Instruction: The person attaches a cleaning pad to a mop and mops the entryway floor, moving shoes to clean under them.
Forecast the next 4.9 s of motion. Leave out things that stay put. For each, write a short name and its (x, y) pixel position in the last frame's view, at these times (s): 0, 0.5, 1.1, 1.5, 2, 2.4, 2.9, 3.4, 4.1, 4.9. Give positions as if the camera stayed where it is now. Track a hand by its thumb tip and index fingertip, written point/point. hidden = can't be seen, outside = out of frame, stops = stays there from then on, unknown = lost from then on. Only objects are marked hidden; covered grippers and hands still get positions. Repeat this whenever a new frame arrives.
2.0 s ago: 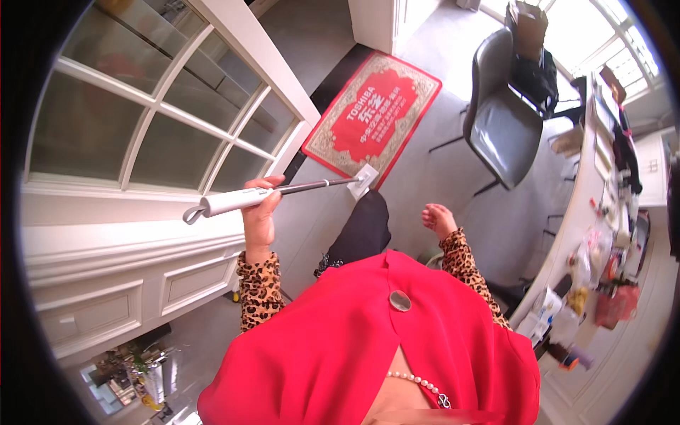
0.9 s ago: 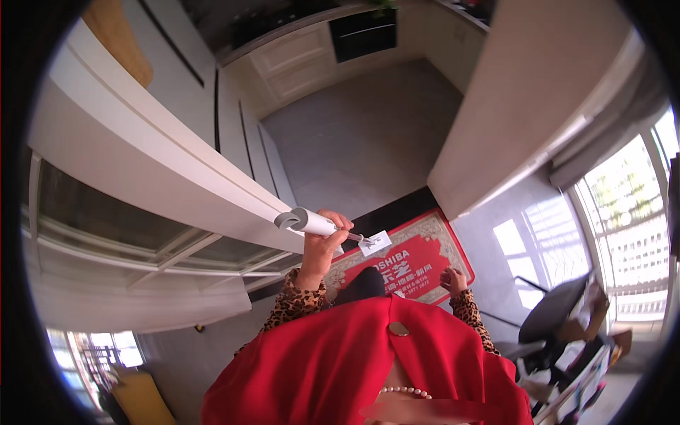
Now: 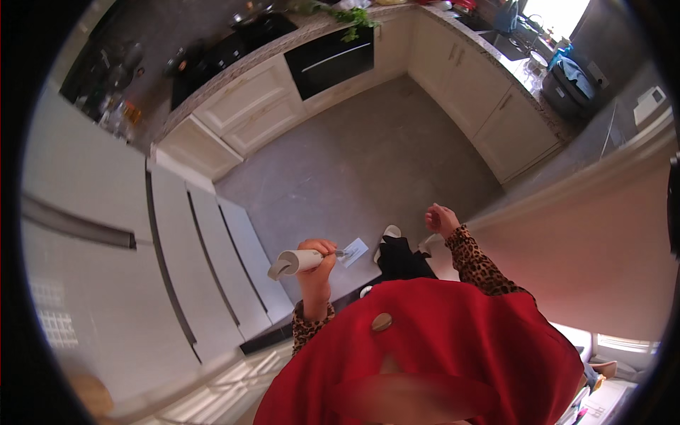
flat mop with white grip: (331, 255) (368, 105) (392, 33) (407, 21) (417, 13) (428, 10) (434, 13) (432, 15) stops
chrome faucet lever: hidden hidden hidden (533, 54) (533, 54) (533, 67) stops
left hand: (336, 258)/(327, 251) (370, 114)/(365, 105) (394, 36)/(392, 31) (399, 19)/(396, 14) (410, 11)/(406, 7) (422, 8)/(420, 4) (427, 9)/(425, 4) (424, 10)/(421, 5) stops
right hand: (438, 204)/(433, 211) (468, 187)/(462, 192) (486, 88)/(480, 89) (519, 56)/(514, 54) (536, 64)/(529, 64) (532, 69)/(528, 70) (527, 67)/(525, 69) (512, 59)/(515, 60) (520, 54)/(523, 57) (513, 49)/(517, 52)

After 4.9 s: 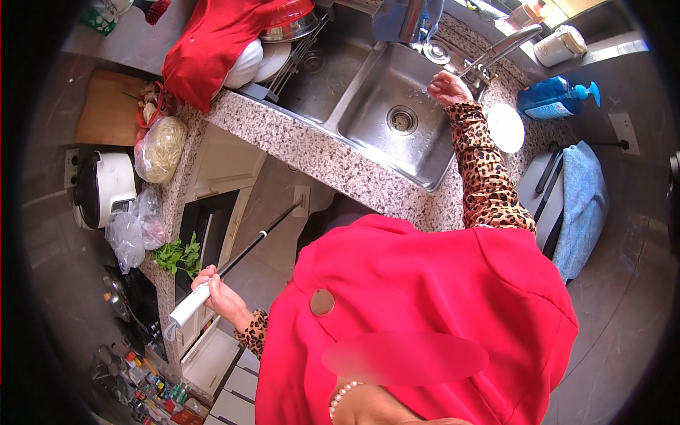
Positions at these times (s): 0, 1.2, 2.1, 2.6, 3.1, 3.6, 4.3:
flat mop with white grip: (240, 256) (243, 270) (244, 278) (233, 303) (249, 344) (279, 345) (274, 387)
chrome faucet lever: (478, 73) (465, 66) hidden hidden hidden hidden hidden
left hand: (215, 279)/(207, 281) (221, 290)/(212, 292) (236, 284)/(227, 284) (232, 293)/(224, 298) (243, 337)/(238, 338) (253, 346)/(240, 349) (251, 405)/(249, 403)
right hand: (435, 75)/(446, 80) (463, 55)/(463, 61) (421, 101)/(417, 106) (399, 104)/(401, 98) (251, 150)/(254, 150) (263, 315)/(269, 314) (272, 362)/(271, 362)

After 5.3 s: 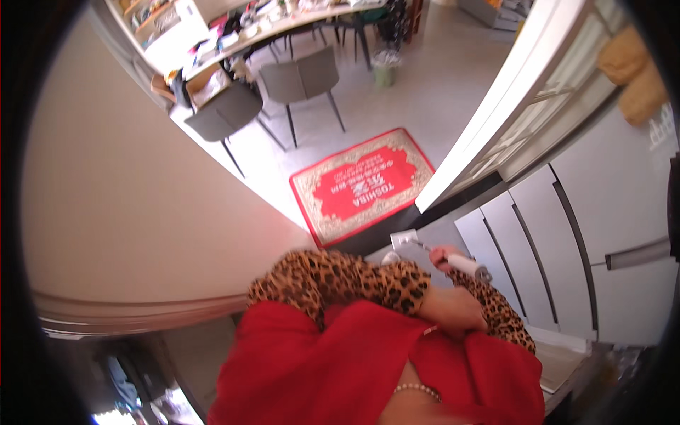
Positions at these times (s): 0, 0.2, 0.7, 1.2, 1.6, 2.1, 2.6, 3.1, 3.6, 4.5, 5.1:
flat mop with white grip: (432, 252) (430, 222) (421, 182) (433, 174) (462, 161) (482, 126) (513, 108) (518, 70) (520, 65) (523, 46) (526, 41)
left hand: (460, 340)/(470, 331) (479, 273)/(481, 266) (476, 213)/(479, 204) (474, 223)/(482, 215) (469, 193)/(479, 191) unknown
right hand: (435, 250)/(439, 252) (428, 224)/(432, 223) (417, 177)/(418, 180) (432, 170)/(434, 172) (459, 159)/(460, 161) (485, 126)/(484, 126) (521, 106)/(520, 109) (523, 74)/(524, 74) (523, 67)/(523, 67) (522, 46)/(522, 45) (523, 39)/(523, 40)

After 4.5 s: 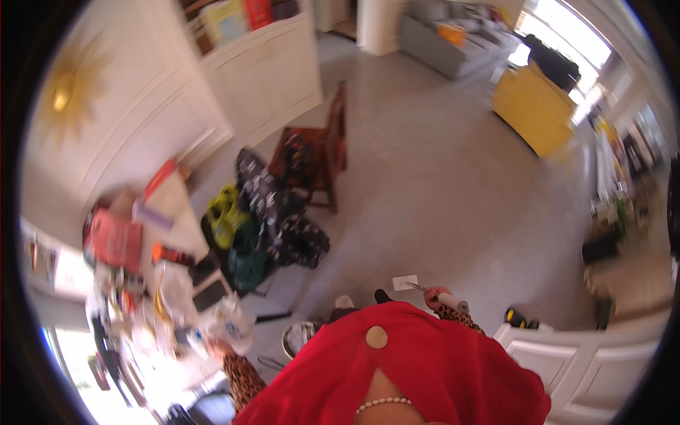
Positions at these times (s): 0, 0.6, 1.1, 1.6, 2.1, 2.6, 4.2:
flat mop with white grip: (430, 292) (439, 277) (433, 272) (397, 269) (404, 267) (443, 255) (492, 247)
white cleaning wipe: hidden hidden hidden hidden (160, 312) (345, 244) (471, 147)
left hand: (216, 339)/(209, 339) (187, 320)/(185, 319) (161, 320)/(153, 319) (146, 321)/(147, 321) (152, 282)/(150, 279) (315, 229)/(318, 227) (472, 130)/(474, 129)
right hand: (430, 289)/(430, 290) (434, 274)/(434, 274) (435, 269)/(436, 269) (416, 266)/(418, 265) (431, 263)/(432, 263) (443, 266)/(443, 267) (497, 294)/(493, 304)

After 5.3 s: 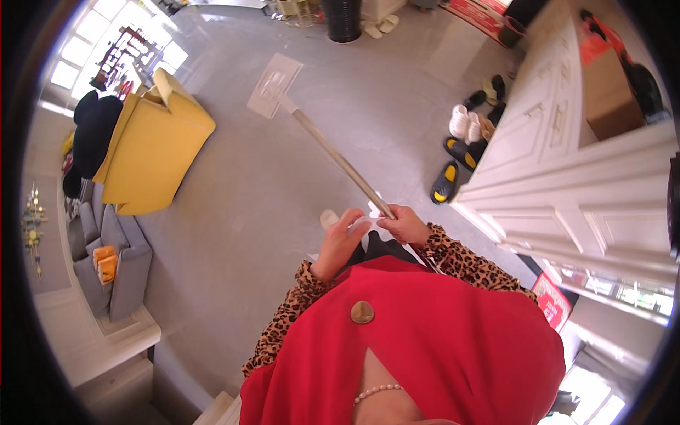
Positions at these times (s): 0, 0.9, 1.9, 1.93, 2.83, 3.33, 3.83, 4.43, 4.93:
flat mop with white grip: (352, 173) (359, 27) (456, 36) (454, 37) (413, 47) (413, 42) (399, 35) (392, 40) (390, 45)
white cleaning wipe: (367, 225) (340, 79) outside outside outside outside outside outside (404, 2)
left hand: (366, 223)/(363, 217) (363, 78)/(368, 80) (387, 6)/(382, 7) (387, 4)/(383, 5) outside outside outside outside outside
right hand: (381, 224)/(380, 222) (372, 63)/(376, 69) (425, 56)/(426, 66) (424, 58)/(424, 68) (390, 73)/(377, 83) (398, 74)/(384, 81) (390, 69)/(377, 77) (390, 67)/(378, 79) (386, 72)/(373, 84)

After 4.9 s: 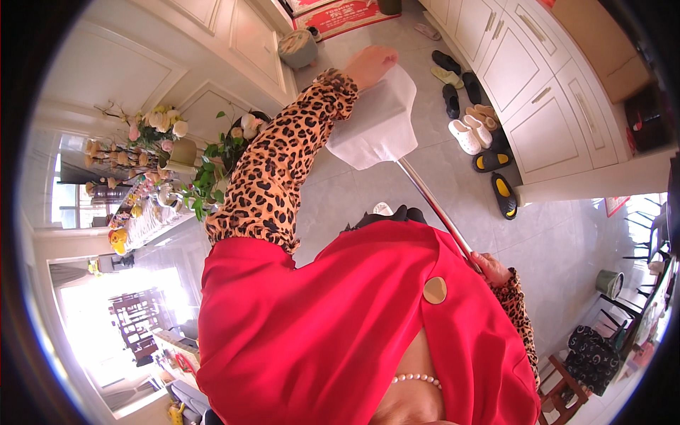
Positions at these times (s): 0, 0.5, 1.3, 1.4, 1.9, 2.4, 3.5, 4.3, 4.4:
flat mop with white grip: (431, 202) (451, 186) (455, 191) (452, 191) (458, 187) (442, 166) (406, 134) (391, 93) (382, 93)
white cleaning wipe: (377, 122) (407, 99) (409, 94) (406, 92) (422, 86) (388, 75) (344, 94) (342, 87) (340, 86)
left hand: (392, 62)/(392, 59) (355, 83)/(362, 98) (361, 74)/(356, 70) (354, 73)/(352, 71) (369, 102)/(371, 108) (461, 178)/(462, 181) (395, 130)/(394, 138) (420, 105)/(426, 112) (415, 91)/(422, 95)
right hand: (476, 253)/(477, 274) (483, 247)/(479, 268) (479, 243)/(478, 264) (478, 244)/(478, 266) (480, 239)/(477, 263) (459, 208)/(457, 216) (508, 190)/(512, 190) (453, 92)/(444, 86) (434, 90)/(426, 87)

